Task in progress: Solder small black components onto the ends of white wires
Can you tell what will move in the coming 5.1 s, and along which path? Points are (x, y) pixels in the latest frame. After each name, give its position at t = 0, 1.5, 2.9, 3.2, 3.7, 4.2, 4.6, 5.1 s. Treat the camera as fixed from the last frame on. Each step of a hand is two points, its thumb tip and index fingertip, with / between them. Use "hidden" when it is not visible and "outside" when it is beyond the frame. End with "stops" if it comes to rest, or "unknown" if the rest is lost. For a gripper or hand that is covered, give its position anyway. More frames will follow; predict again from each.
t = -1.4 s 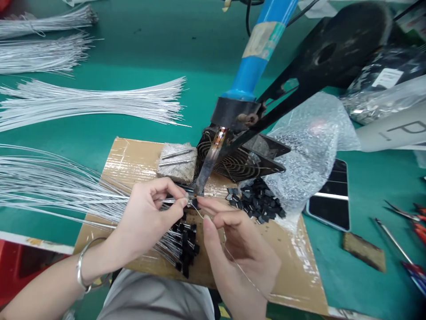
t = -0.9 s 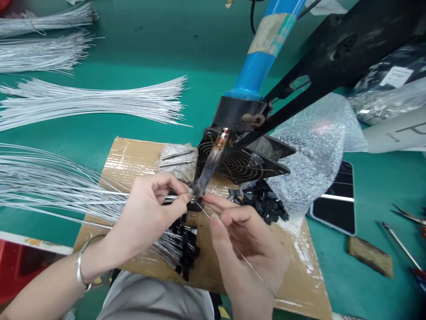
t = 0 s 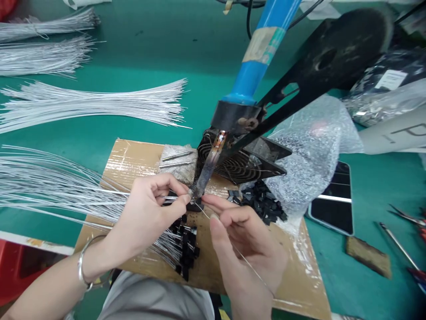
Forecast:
thin solder wire: (241, 256) (237, 257) (234, 259) (234, 260) (234, 262) (234, 262) (233, 263) (230, 261)
right hand: (210, 216)/(215, 232) (208, 216)/(212, 229) (206, 216)/(209, 228) (206, 216)/(208, 228) (205, 216)/(208, 226) (204, 216)/(206, 226) stops

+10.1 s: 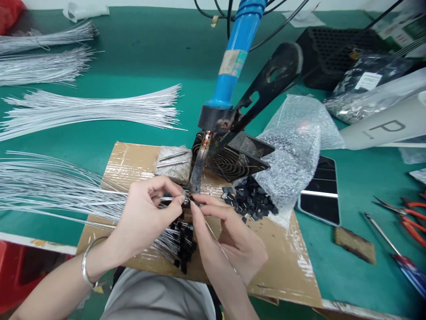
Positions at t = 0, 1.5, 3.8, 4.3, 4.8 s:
brown cleaning sponge: (354, 244) (354, 244) (354, 244) (329, 241) (311, 239)
white wire pair: (108, 196) (106, 200) (107, 200) (92, 208) (95, 205)
left hand: (184, 197)/(182, 201) (185, 200)/(182, 204) (168, 213)/(165, 218) (168, 222)/(163, 229) (168, 218)/(161, 226)

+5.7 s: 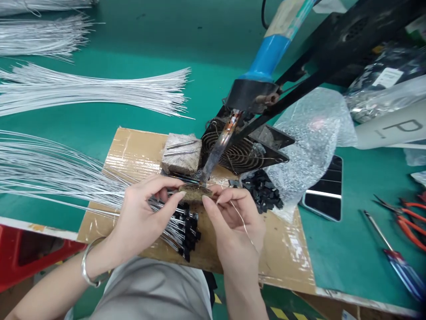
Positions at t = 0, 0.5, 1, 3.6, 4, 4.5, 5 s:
thin solder wire: (242, 220) (242, 233) (240, 231) hidden (229, 261) (220, 266) (228, 271)
brown cleaning sponge: (194, 193) (197, 195) (197, 193) (204, 186) stops
white wire pair: hidden hidden hidden (73, 129) (81, 182) (89, 223) (94, 220)
left hand: (178, 192)/(185, 186) (181, 191)/(191, 188) (182, 188)/(191, 187) (62, 132)/(66, 130) (88, 182)/(91, 185) (114, 215)/(124, 206) (176, 237)/(173, 250)

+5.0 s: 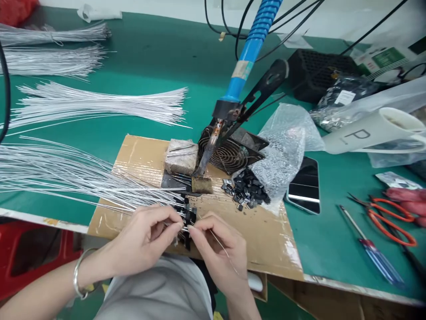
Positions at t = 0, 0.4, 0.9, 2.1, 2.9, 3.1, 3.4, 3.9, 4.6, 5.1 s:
thin solder wire: (223, 248) (226, 249) (220, 246) (225, 233) stops
white wire pair: (110, 208) (109, 207) (114, 208) (121, 204) stops
left hand: (179, 224)/(177, 237) (182, 223)/(179, 236) (186, 225)/(183, 235) (185, 212)/(182, 225) (184, 212)/(182, 225) (183, 213)/(182, 224) (185, 211)/(182, 222) (185, 207)/(182, 217) (185, 210)/(182, 223) (185, 208)/(180, 220)
right hand: (191, 223)/(193, 241) (192, 224)/(195, 240) (198, 222)/(193, 234) (195, 214)/(191, 218) (197, 213)/(192, 220) (197, 212)/(194, 220) (197, 211)/(193, 216) (195, 212)/(189, 211) (197, 210)/(192, 215) (194, 211)/(190, 211)

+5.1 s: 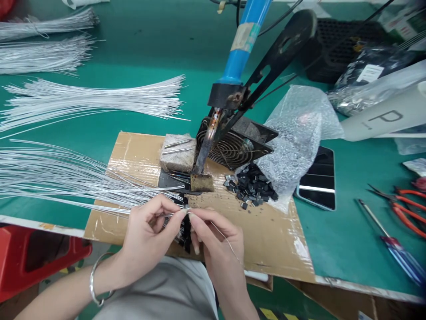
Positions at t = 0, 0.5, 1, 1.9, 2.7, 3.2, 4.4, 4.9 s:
thin solder wire: (225, 238) (228, 239) (231, 239) (231, 238) (231, 233) (228, 236) (220, 243) (302, 263)
left hand: (181, 211)/(177, 223) (181, 213)/(179, 224) (181, 216)/(181, 227) (180, 215)/(181, 226) (181, 216)/(181, 228) (180, 213)/(179, 224) (183, 211)/(182, 222) (175, 206)/(178, 208)
right hand: (191, 214)/(187, 214) (193, 217)/(190, 220) (194, 220)/(191, 225) (198, 219)/(191, 224) (194, 217)/(192, 228) (196, 216)/(189, 221) (196, 217)/(188, 214) (260, 208)/(259, 206)

